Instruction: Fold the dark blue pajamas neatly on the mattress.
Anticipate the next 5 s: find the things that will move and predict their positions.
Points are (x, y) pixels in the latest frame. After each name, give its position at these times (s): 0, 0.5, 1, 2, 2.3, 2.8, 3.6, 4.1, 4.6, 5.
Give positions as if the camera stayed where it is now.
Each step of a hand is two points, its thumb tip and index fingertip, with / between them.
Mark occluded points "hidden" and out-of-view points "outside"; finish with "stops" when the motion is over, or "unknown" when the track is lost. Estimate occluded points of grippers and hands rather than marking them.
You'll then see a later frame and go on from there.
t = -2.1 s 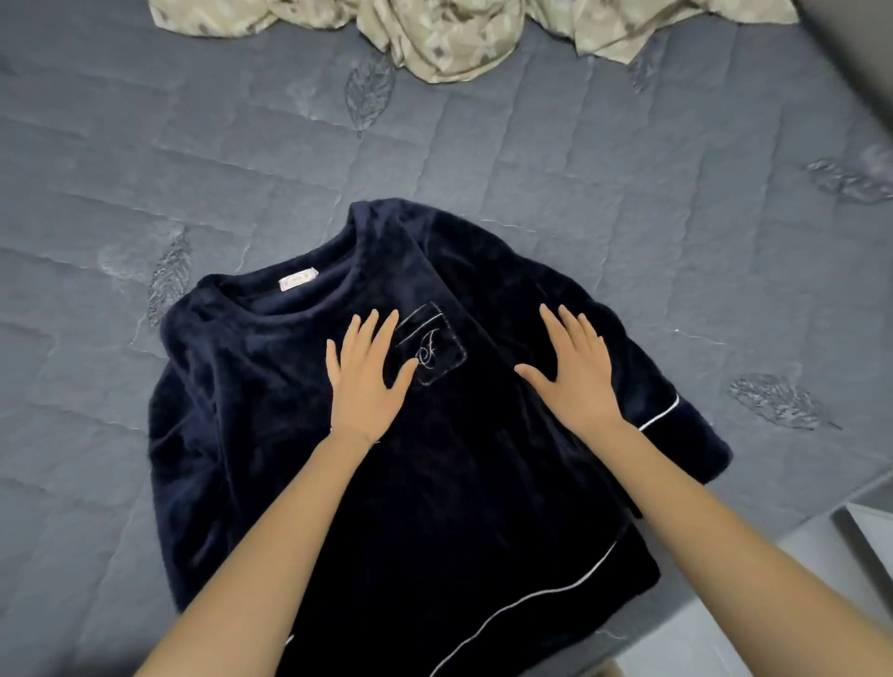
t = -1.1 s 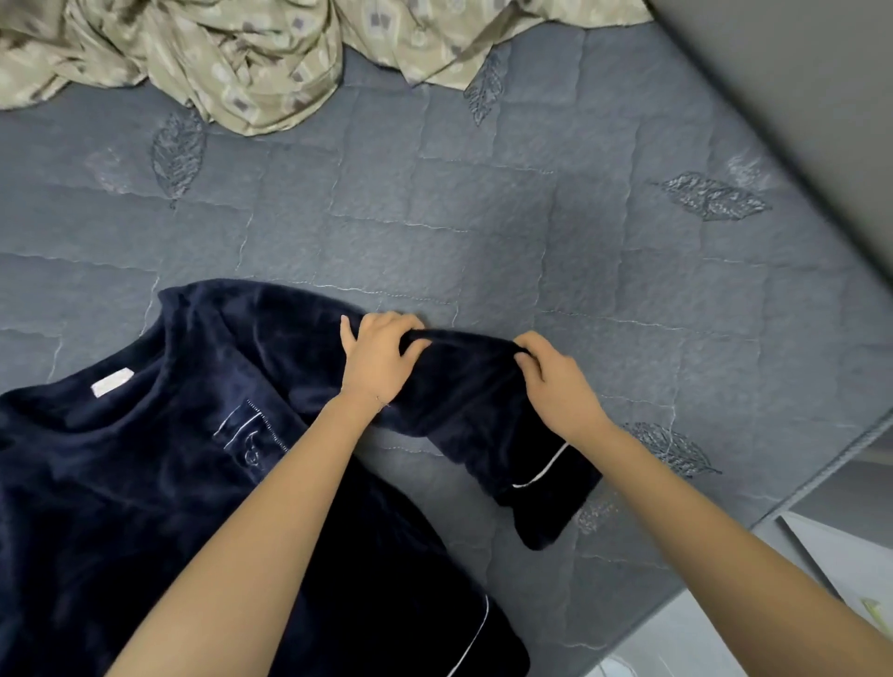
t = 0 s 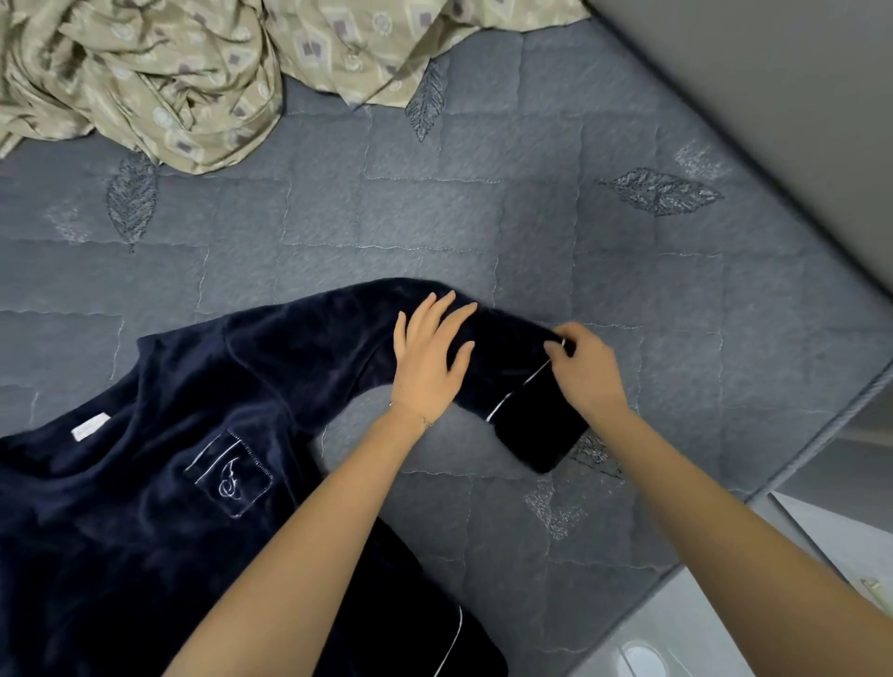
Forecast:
dark blue velvet pajama top: (202, 572) (204, 574) (225, 596) (225, 596) (236, 605) (245, 591) (218, 604) (196, 592) (101, 671) outside
left hand: (466, 338)/(470, 302) (497, 354)/(491, 301) (364, 387)/(332, 337) outside outside outside outside outside outside outside
right hand: (548, 342)/(548, 342) (557, 305)/(581, 252) (436, 365)/(445, 305) outside outside outside outside outside outside outside

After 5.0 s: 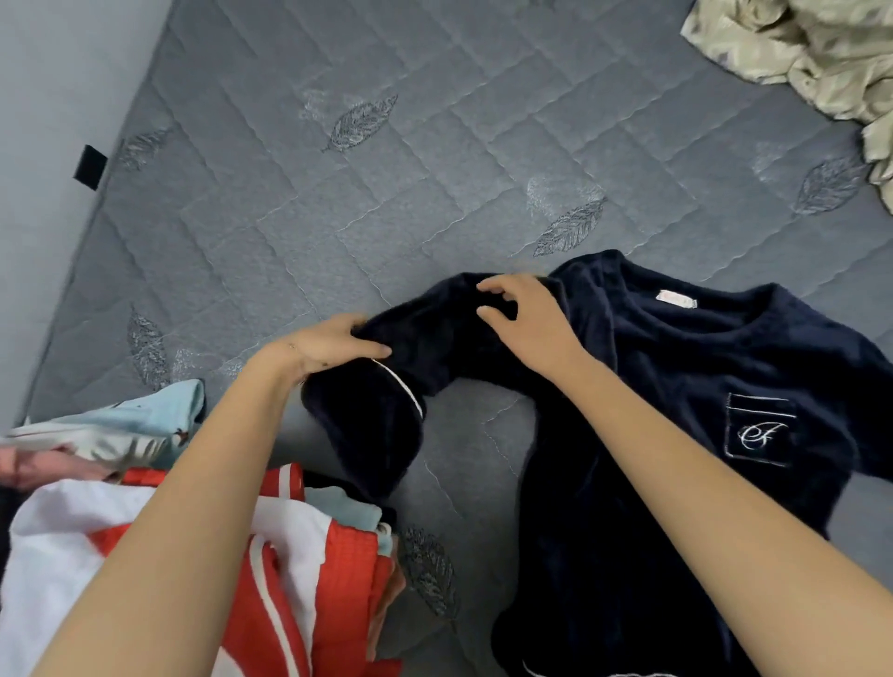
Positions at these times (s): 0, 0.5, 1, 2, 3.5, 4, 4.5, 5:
dark blue velvet pajama top: (663, 482) (673, 489) (657, 488) (601, 465) (659, 491) (672, 506) (672, 506) (666, 497)
left hand: (387, 354)/(390, 345) (722, 321)/(708, 336) (782, 374)/(771, 357) outside (583, 356)/(560, 326) (674, 486)/(665, 423) (625, 630)/(618, 563) (562, 669)/(524, 629)
right hand: (480, 311)/(477, 291) (811, 344)/(727, 338) (813, 409)/(816, 392) outside (741, 434)/(764, 395) (739, 531)/(781, 466) outside/(783, 620) outside

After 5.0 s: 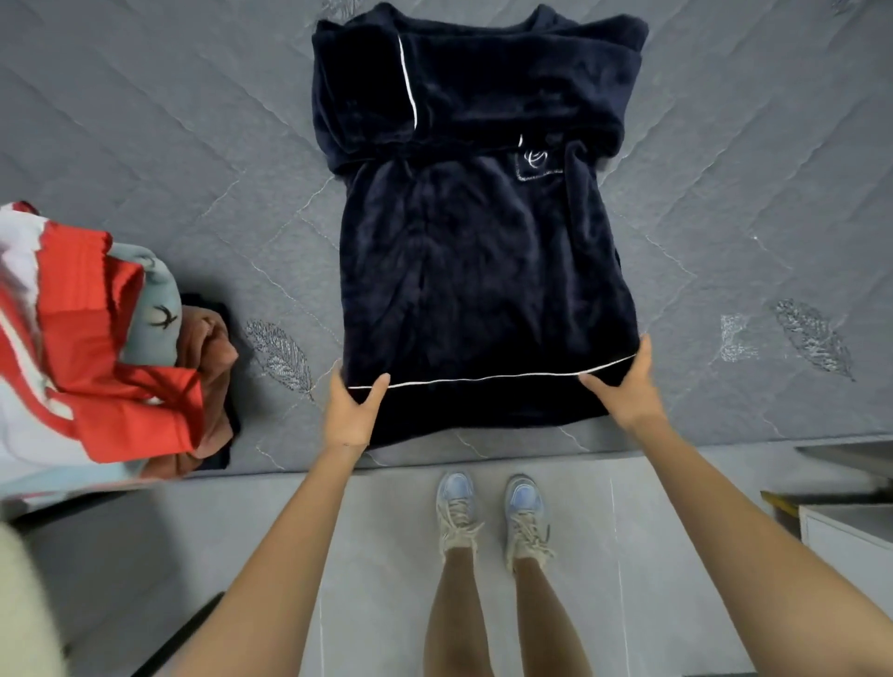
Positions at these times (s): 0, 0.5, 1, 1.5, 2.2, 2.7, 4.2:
dark blue velvet pajama top: (481, 237) (487, 267) (501, 288) (483, 207) (481, 168) (481, 155) (487, 151)
left hand: (386, 376)/(359, 365) (379, 450)/(375, 430) (395, 397)/(397, 413) (274, 135)/(286, 141) (323, 71)/(299, 63) (294, 34)/(289, 28) (324, 205)/(327, 206)
right hand: (579, 376)/(640, 336) (632, 439)/(636, 436) (627, 394)/(629, 394) (678, 115)/(674, 133) (596, 51)/(632, 50) (650, 57)/(657, 64) (514, 211)/(539, 153)

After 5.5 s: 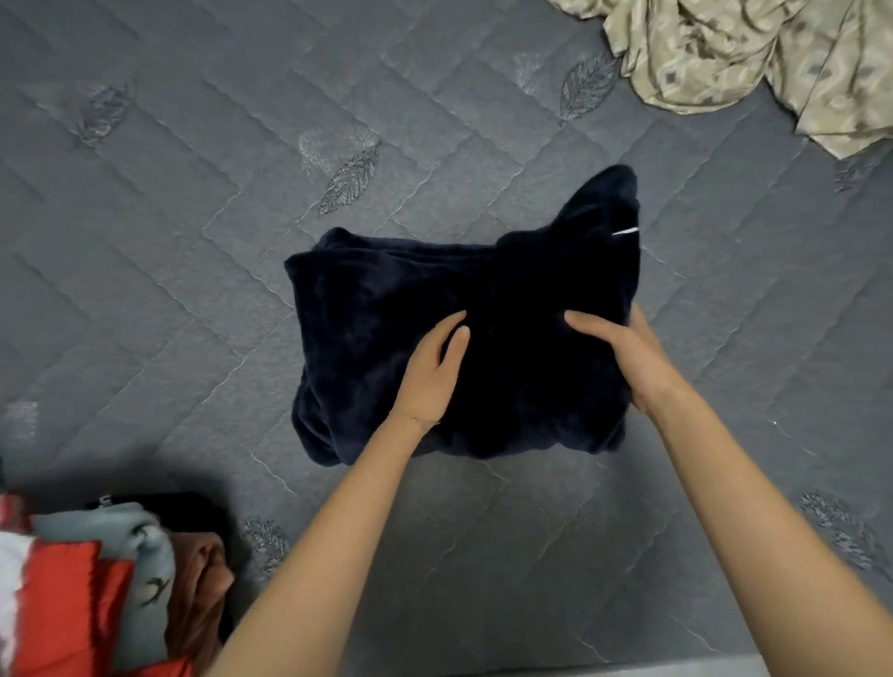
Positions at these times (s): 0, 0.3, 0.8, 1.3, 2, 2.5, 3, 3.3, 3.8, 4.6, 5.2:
dark blue velvet pajama top: (474, 342) (381, 318) (376, 344) (368, 352) (468, 440) (473, 458) (474, 467) (476, 459) (469, 455) outside outside
left hand: (463, 328)/(466, 310) (281, 316)/(320, 307) (348, 383)/(298, 343) (327, 391)/(296, 400) (415, 379)/(417, 365) (325, 443)/(341, 459) (346, 472)/(364, 477) (337, 452)/(343, 484) (356, 454)/(390, 446) outside/(170, 642) unknown
right hand: (563, 318)/(576, 280) (337, 321)/(375, 259) (357, 388)/(353, 338) (400, 279)/(446, 260) (532, 511)/(537, 475) (557, 468)/(582, 457) (603, 441)/(598, 479) (616, 425)/(613, 465) (554, 438)/(552, 420) outside/(462, 575) unknown

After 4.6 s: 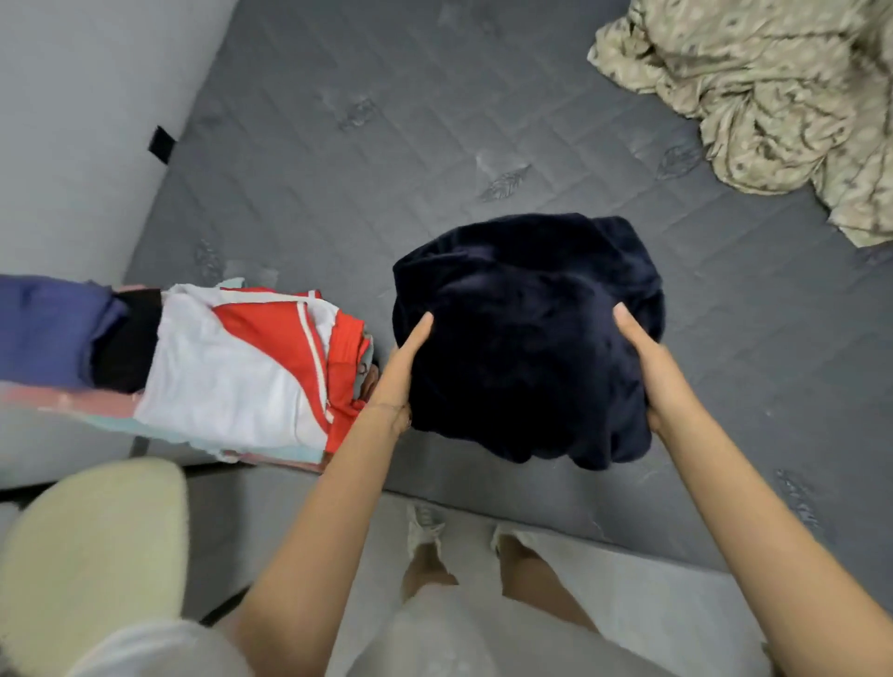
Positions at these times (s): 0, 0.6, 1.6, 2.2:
dark blue velvet pajama top: (527, 338) (151, 324) (175, 350) (100, 375)
left hand: (441, 314)/(455, 324) (24, 296)/(98, 303) (71, 324)/(48, 309) (74, 378)/(39, 305)
right hand: (611, 308)/(587, 316) (212, 294)/(244, 304) (239, 354)/(307, 331) (151, 414)/(179, 329)

